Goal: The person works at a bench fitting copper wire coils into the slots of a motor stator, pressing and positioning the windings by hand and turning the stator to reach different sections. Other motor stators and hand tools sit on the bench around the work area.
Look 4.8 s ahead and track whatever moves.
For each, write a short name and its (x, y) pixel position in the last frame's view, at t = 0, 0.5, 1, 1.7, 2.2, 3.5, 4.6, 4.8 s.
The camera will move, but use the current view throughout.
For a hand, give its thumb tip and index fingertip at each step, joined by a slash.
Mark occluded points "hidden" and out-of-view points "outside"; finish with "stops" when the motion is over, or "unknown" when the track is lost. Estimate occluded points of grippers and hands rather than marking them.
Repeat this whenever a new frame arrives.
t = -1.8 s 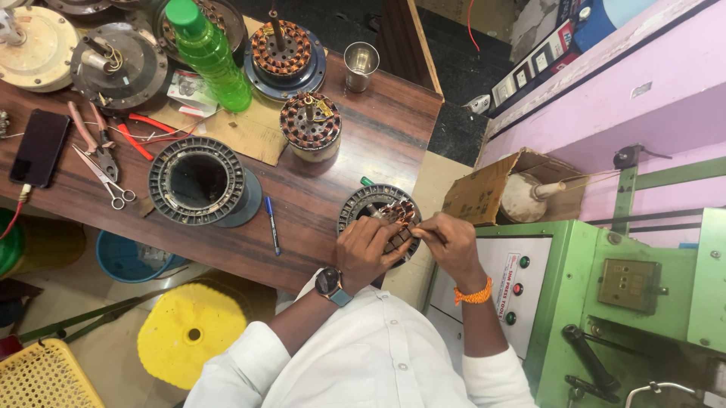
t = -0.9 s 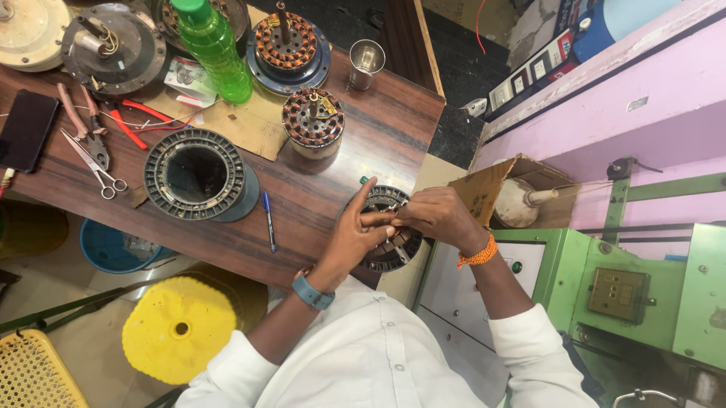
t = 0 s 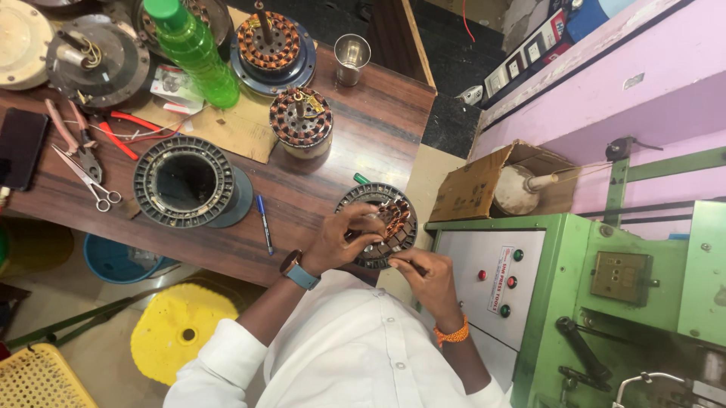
thin dark wire-guiding tool: (413, 267) (443, 246) (412, 237) (401, 224) (396, 276) (414, 240) (399, 274) (397, 275)
left hand: (378, 238)/(373, 206) (407, 243)/(396, 222) (398, 250)/(391, 233) (386, 233)/(363, 174) (373, 241)/(371, 210) (398, 252)/(386, 232) (370, 248)/(367, 217) (369, 250)/(366, 222)
right hand: (393, 261)/(395, 257) (428, 243)/(430, 238) (399, 235)/(406, 230) (386, 224)/(393, 220) (377, 270)/(380, 268) (399, 236)/(403, 229) (380, 265)/(385, 266) (379, 267)/(384, 268)

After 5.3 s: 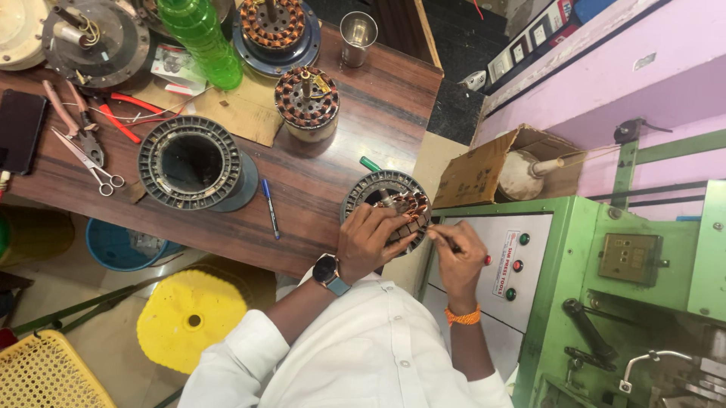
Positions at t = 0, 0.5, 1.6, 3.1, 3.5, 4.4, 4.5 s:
thin dark wire-guiding tool: (447, 239) (429, 220) (423, 246) (408, 234) (413, 243) (435, 214) (431, 208)
left hand: (413, 233)/(404, 214) (410, 234)/(402, 216) (392, 218)/(390, 179) (395, 228)/(400, 206) (395, 231)/(394, 208) (400, 227)/(395, 210) (401, 227)/(394, 210)
right hand: (429, 232)/(435, 227) (418, 216)/(425, 211) (401, 239)/(411, 236) (392, 231)/(394, 230) (399, 240)/(398, 237) (415, 208)/(419, 203) (411, 204)/(415, 197)

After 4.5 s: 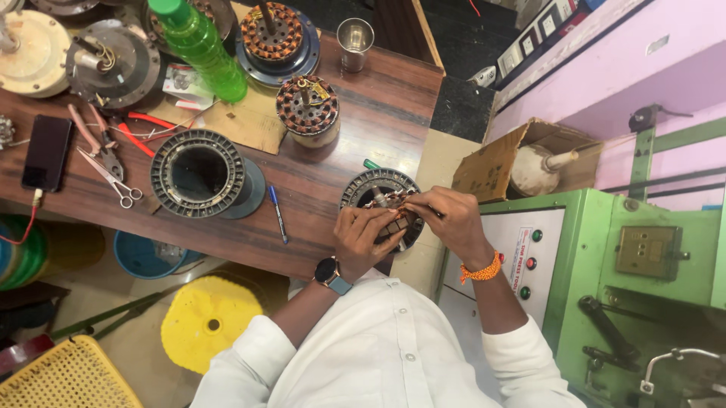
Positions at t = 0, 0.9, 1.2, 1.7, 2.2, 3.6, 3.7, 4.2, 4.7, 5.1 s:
thin dark wire-guiding tool: (428, 210) (408, 217) (406, 248) (432, 248) (429, 213) (409, 201) (410, 200) (408, 244) (433, 248) (442, 228)
left hand: (400, 229)/(391, 213) (385, 216)/(373, 162) (380, 219)/(371, 191) (407, 233)/(395, 202) (406, 227)/(391, 214) (393, 211)/(368, 163) (395, 211)/(368, 154) (384, 217)/(376, 179) (395, 239)/(391, 205) (407, 229)/(395, 213)
right hand: (408, 206)/(411, 199) (386, 216)/(397, 213) (388, 239)/(394, 240) (416, 243)/(415, 239) (412, 210)/(412, 203) (393, 202)/(395, 194) (392, 199)/(394, 193) (391, 243)/(397, 241) (417, 243)/(417, 245) (425, 223)/(431, 220)

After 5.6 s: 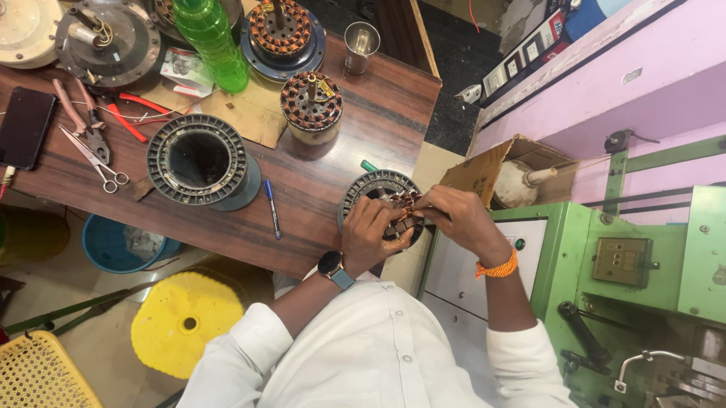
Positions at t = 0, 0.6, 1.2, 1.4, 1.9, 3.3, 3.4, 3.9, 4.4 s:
thin dark wire-guiding tool: (429, 211) (422, 230) (415, 248) (427, 246) (453, 231) (417, 212) (418, 223) (433, 246) (449, 227)
left hand: (410, 227)/(399, 214) (401, 217)/(375, 173) (387, 218)/(380, 180) (389, 219)/(387, 186) (411, 226)/(403, 209) (397, 213)/(384, 161) (395, 214)/(388, 170) (394, 225)/(401, 191) (412, 228)/(403, 209)
right hand: (421, 213)/(421, 206) (397, 207)/(402, 198) (398, 244)/(403, 243) (411, 241)/(411, 244) (437, 225)/(441, 222) (398, 207)/(407, 205) (402, 220)/(409, 216) (417, 240)/(417, 245) (436, 218)/(439, 217)

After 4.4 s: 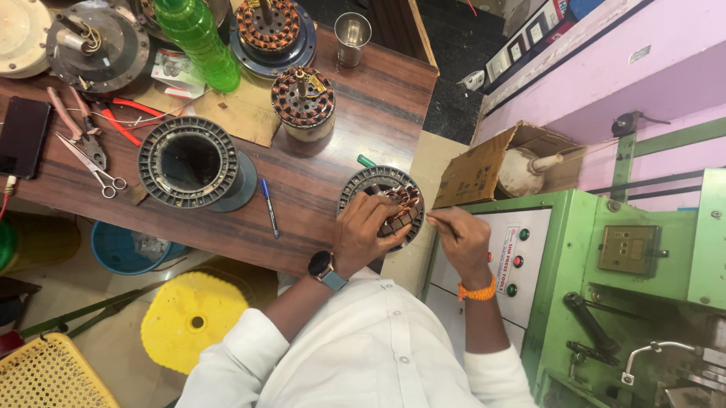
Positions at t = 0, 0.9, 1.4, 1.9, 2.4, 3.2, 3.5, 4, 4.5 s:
thin dark wire-guiding tool: (445, 224) (428, 230) (419, 233) (416, 249) (419, 247) (456, 231) (434, 222) (406, 201) (403, 221)
left hand: (406, 226)/(395, 207) (394, 206)/(364, 155) (384, 215)/(380, 179) (382, 220)/(384, 208) (386, 244)/(380, 217) (406, 226)/(397, 205) (393, 230)/(389, 208) (397, 236)/(382, 194) (388, 207)/(373, 144)
right hand: (430, 216)/(433, 214) (396, 198)/(411, 193) (397, 232)/(409, 229) (398, 242)/(401, 247) (403, 241)/(401, 241) (439, 223)/(441, 220) (416, 215)/(421, 209) (394, 199)/(399, 195) (380, 192)/(391, 189)

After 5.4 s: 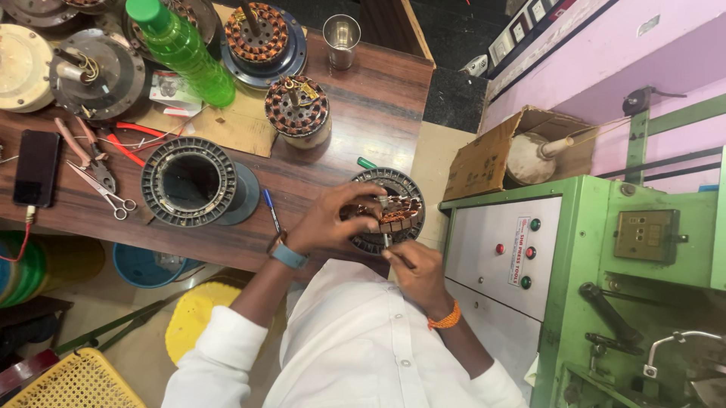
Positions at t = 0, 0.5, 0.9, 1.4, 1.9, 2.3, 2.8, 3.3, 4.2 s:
thin dark wire-guiding tool: (402, 260) (436, 238) (415, 212) (413, 228) (410, 243) (406, 252) (437, 241) (418, 204) (414, 204)
left hand: (375, 227)/(383, 189) (400, 233)/(391, 212) (399, 231)/(390, 211) (397, 210)/(370, 152) (380, 217)/(381, 160) (372, 224)/(384, 189) (402, 234)/(393, 213) (403, 232)/(391, 212) (388, 212)/(379, 150)
right hand: (386, 251)/(389, 253) (419, 229)/(431, 229) (403, 209)/(414, 207) (394, 205)/(406, 200) (390, 238)/(397, 238) (391, 243)/(394, 245) (421, 232)/(425, 230) (403, 202)/(406, 197) (398, 201)/(402, 197)

